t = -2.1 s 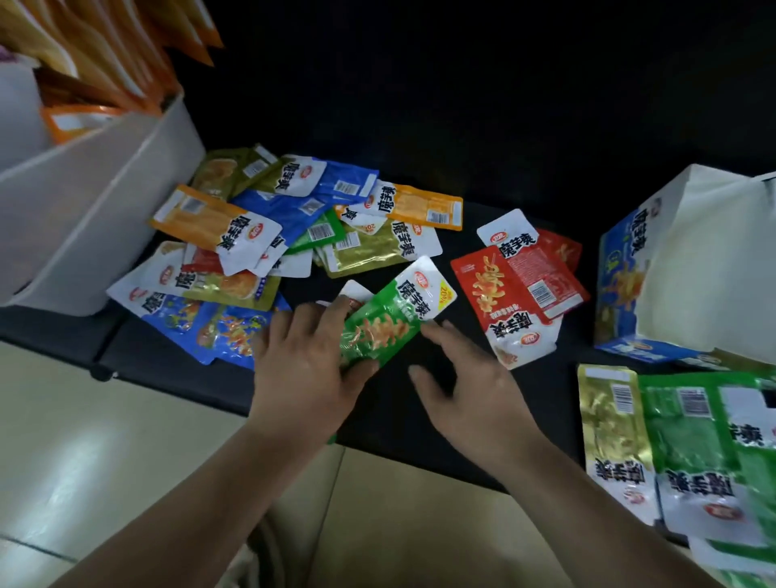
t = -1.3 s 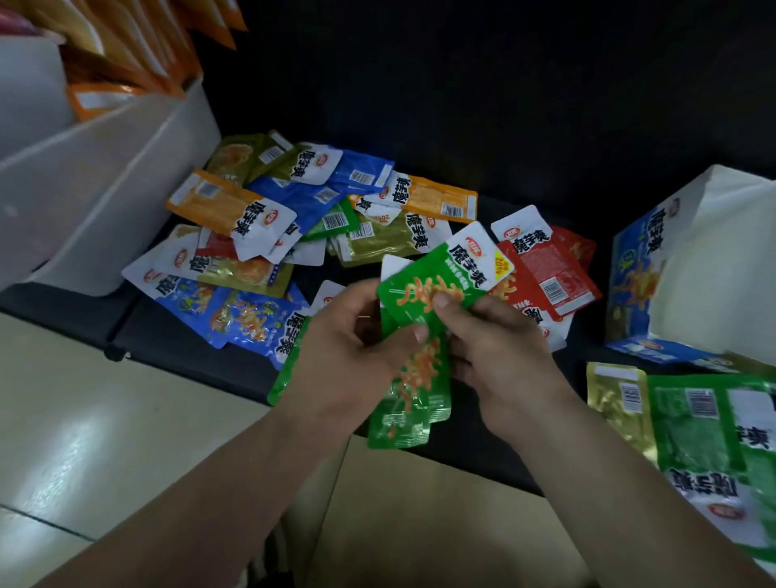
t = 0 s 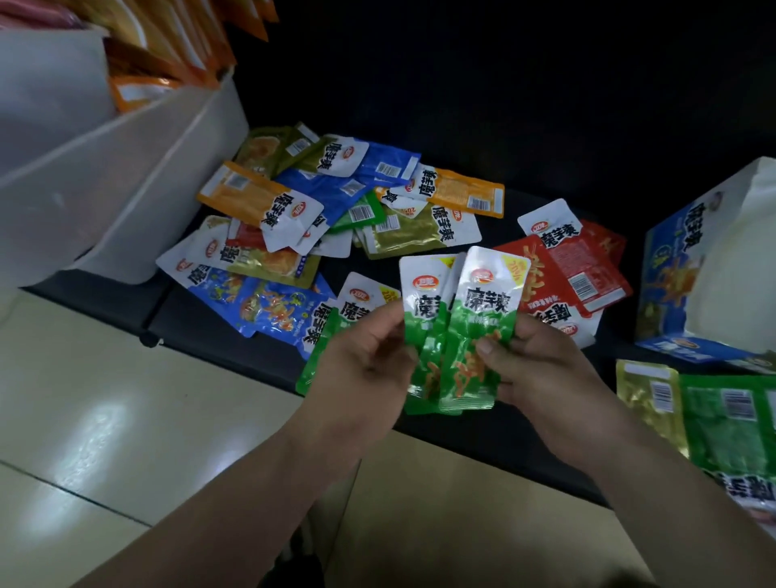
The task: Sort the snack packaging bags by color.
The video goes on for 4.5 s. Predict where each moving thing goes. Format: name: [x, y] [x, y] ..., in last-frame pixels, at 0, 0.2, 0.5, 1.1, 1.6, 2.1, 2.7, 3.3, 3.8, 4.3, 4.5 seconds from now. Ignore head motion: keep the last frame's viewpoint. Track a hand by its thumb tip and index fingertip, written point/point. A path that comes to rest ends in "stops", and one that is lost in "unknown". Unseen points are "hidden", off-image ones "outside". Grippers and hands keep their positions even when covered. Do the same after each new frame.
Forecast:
bunch of green snack packets: [461, 333] [482, 334] [470, 337] [599, 418] outside outside outside [772, 444] [738, 433] outside outside
green snack packet: [339, 330] [339, 330] [355, 340] [484, 385] outside outside outside [716, 428] [674, 420] [694, 412] [694, 412]
left hand: [413, 349]/[435, 314] [373, 377]/[390, 352] [356, 351]/[342, 307] [438, 389]/[429, 366] outside outside outside [669, 507]/[698, 470] [619, 491]/[648, 451] [586, 417]/[597, 374] [501, 368]/[513, 330]
right hand: [479, 343]/[465, 322] [489, 343]/[484, 332] [475, 345]/[470, 329] [615, 413]/[594, 409] outside outside outside [773, 471]/[770, 416] [718, 481]/[732, 437] [664, 414]/[638, 401] [557, 343]/[540, 333]

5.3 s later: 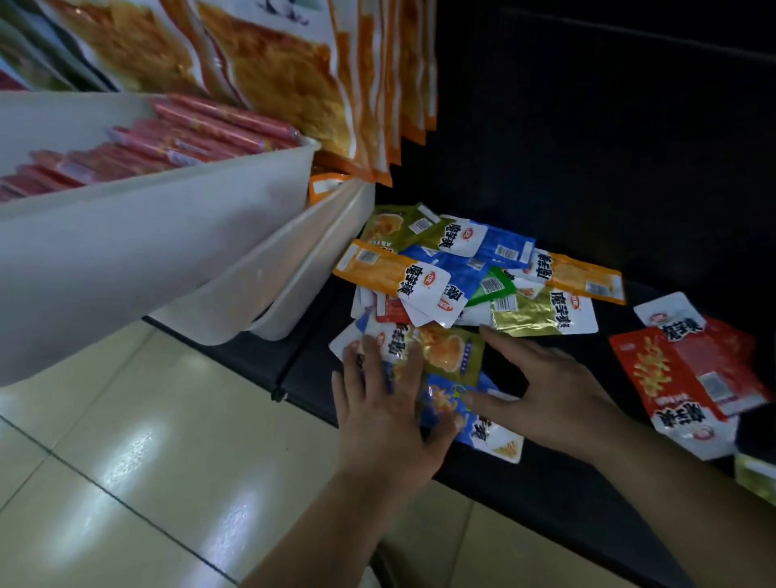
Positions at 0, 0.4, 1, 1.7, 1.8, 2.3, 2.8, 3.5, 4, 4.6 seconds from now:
bunch of blue snack packets: [446, 402] [465, 426] [466, 413] [474, 405] [475, 407] [502, 412] [460, 399] [722, 539] [761, 550] outside
gold snack packet: [430, 349] [463, 370] [483, 364] [499, 367] [501, 370] [503, 364] [551, 384] outside outside outside
left hand: [461, 412]/[416, 342] [450, 402]/[394, 338] [467, 392]/[394, 368] [486, 415]/[433, 382] [484, 411]/[448, 386] [521, 410]/[496, 349] [465, 413]/[439, 353] [742, 565]/[727, 466] [775, 568]/[750, 477] outside
right hand: [465, 398]/[479, 317] [469, 412]/[474, 340] [496, 404]/[502, 374] [512, 404]/[511, 373] [513, 404]/[512, 369] [520, 400]/[511, 386] [561, 409]/[573, 366] outside outside outside

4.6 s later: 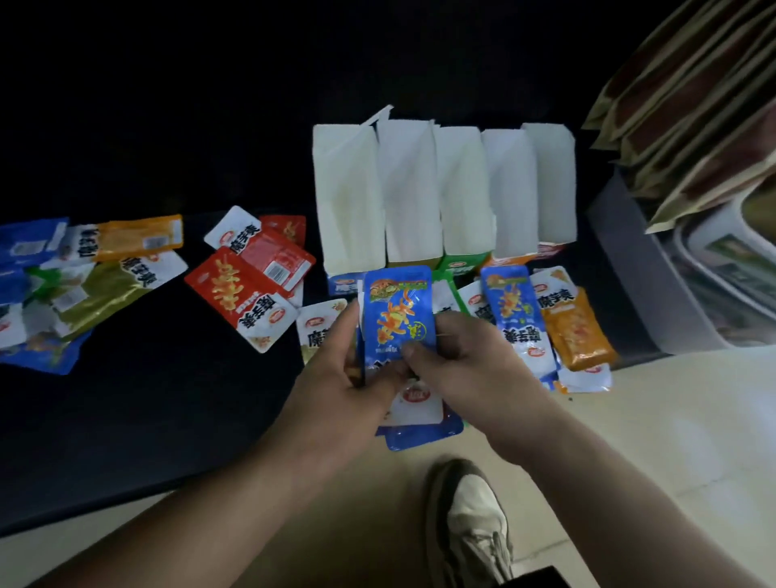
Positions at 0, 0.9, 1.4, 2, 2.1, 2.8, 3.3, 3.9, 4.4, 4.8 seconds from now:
bunch of blue snack packets: [403, 352] [499, 298] [515, 313] stops
blue snack packet: outside outside outside outside outside outside outside outside outside [54, 396]
bunch of gold and orange snack packets: [119, 291] [119, 291] [119, 291] [111, 297] [117, 317] [103, 377] [132, 382] [141, 343] [131, 392] [197, 394]
green snack packet: [42, 282] [42, 282] [42, 282] [42, 282] [41, 333] [11, 401] outside stops
blue snack packet: [48, 354] [48, 354] [48, 354] [48, 354] [50, 390] [27, 463] [11, 464] stops
gold snack packet: hidden hidden outside outside outside [23, 309] stops
left hand: [411, 354]/[396, 299] [439, 348]/[434, 315] [251, 354]/[263, 337] [53, 344]/[12, 293] [34, 373]/[7, 324] outside outside outside outside [47, 414]/[45, 411]
right hand: [408, 344]/[401, 347] [495, 303]/[503, 287] [256, 323]/[256, 312] [89, 314]/[75, 230] [84, 322]/[83, 246] [42, 402]/[48, 322] [93, 405]/[119, 334] [108, 335]/[88, 323] [106, 396]/[112, 368] [162, 383]/[171, 381]

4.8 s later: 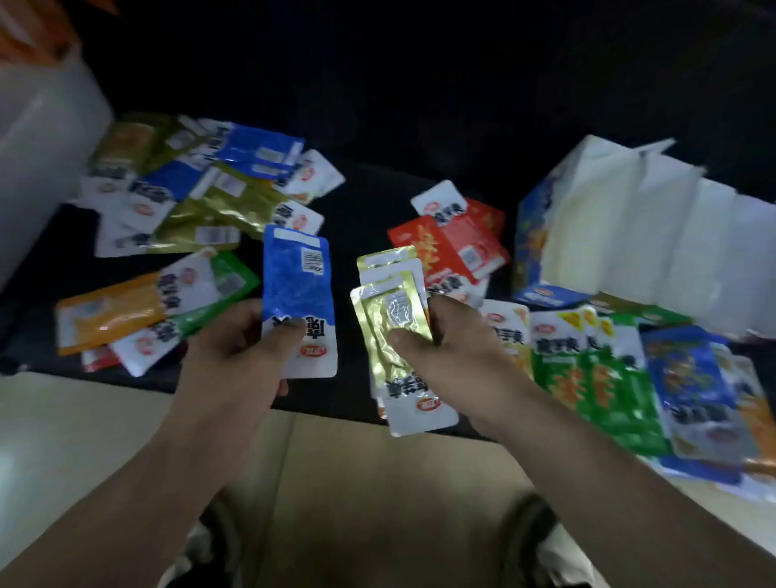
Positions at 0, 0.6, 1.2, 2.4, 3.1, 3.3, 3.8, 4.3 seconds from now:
blue snack packet: [299, 301] [507, 374] [429, 364] [737, 396] [692, 393] stops
bunch of gold and orange snack packets: [400, 346] [552, 387] [485, 369] [458, 389] stops
orange snack packet: [136, 303] [136, 303] [136, 303] [136, 303] [136, 303] [136, 303] [136, 303] [198, 296]
green snack packet: [188, 313] [188, 313] [188, 313] [188, 313] [188, 313] [188, 313] [188, 313] [222, 279]
bunch of red snack packets: [451, 245] [451, 245] [451, 245] [451, 245] [451, 245] [452, 238] [410, 229] [410, 229]
left hand: [296, 315]/[298, 312] [488, 387]/[489, 379] [425, 380]/[424, 371] [644, 416]/[651, 395] [405, 363]/[412, 338] [400, 322]/[436, 278] [320, 318]/[335, 282] [241, 362]/[210, 303]
right hand: [393, 327]/[399, 327] [554, 374]/[588, 395] [481, 349]/[534, 372] [745, 420]/[768, 377] [508, 313]/[508, 285] [453, 287]/[452, 284] [366, 287]/[356, 264] [272, 308]/[280, 269]

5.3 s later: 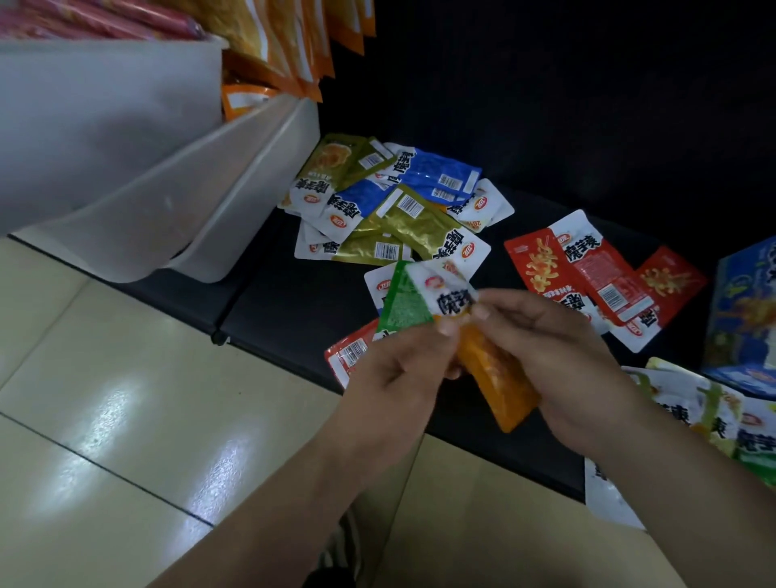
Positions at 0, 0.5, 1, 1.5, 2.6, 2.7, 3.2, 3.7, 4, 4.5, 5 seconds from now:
orange snack packet: [479, 346] [501, 318] [483, 327] [538, 331] outside outside outside outside outside outside outside
green snack packet: [403, 309] [404, 298] [382, 330] [419, 317] [693, 430] [710, 436] outside outside outside outside outside
red snack packet: [361, 352] [361, 352] [361, 352] [465, 329] [614, 284] stops
left hand: [452, 331]/[473, 371] [401, 323]/[384, 307] [369, 332]/[355, 361] [412, 325]/[396, 344] [688, 439]/[686, 350] [702, 444]/[707, 359] outside outside outside outside outside
right hand: [475, 310]/[471, 295] [514, 303]/[517, 295] [493, 312]/[497, 301] [555, 313]/[560, 307] outside outside outside outside outside outside outside

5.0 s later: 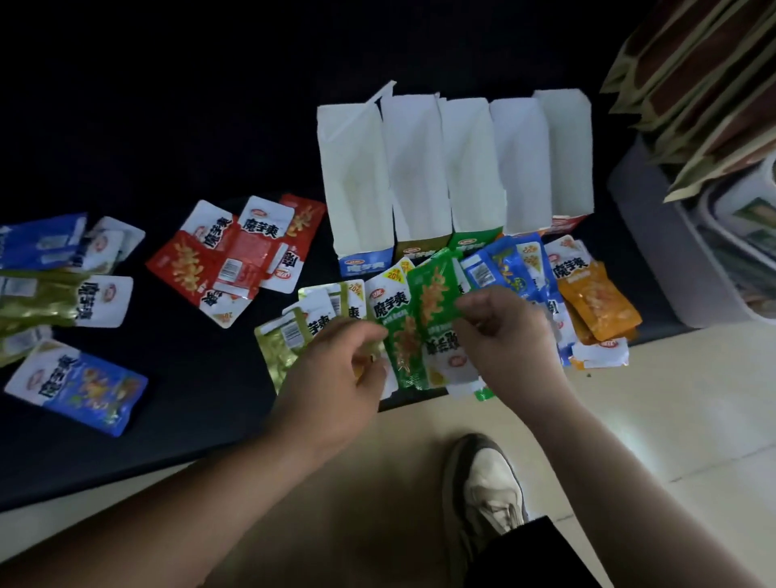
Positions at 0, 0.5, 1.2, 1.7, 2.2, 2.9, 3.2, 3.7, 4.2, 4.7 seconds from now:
green snack packet: [443, 321] hidden hidden hidden hidden hidden hidden hidden hidden [361, 333]
blue snack packet: [79, 387] [79, 387] [79, 387] [79, 387] [69, 424] [63, 325] [71, 348] [147, 307] [211, 296] [302, 350]
blue snack packet: [39, 255] [39, 255] [39, 255] [58, 267] [76, 279] [36, 384] [64, 368] [152, 333] [210, 323] [291, 368]
gold snack packet: [63, 298] [63, 298] [63, 298] [74, 350] [57, 364] [79, 355] [88, 352] [102, 346] [119, 334] [262, 377]
left hand: [385, 358]/[388, 331] [252, 373]/[255, 341] [57, 328]/outside [67, 355]/[35, 309] [44, 314]/[25, 249] [75, 389]/[15, 376] [113, 391]/[68, 343] [48, 391]/[72, 338] [97, 353]/[113, 344] [278, 400]/[275, 389]
right hand: [463, 326]/[459, 309] [304, 336]/[306, 328] [119, 334]/[119, 299] [66, 356]/[97, 277] [78, 433]/[119, 346] [81, 349]/[92, 351] [118, 354]/[92, 367] [136, 328]/[138, 331] [203, 314]/[215, 330] [285, 387]/[292, 386]

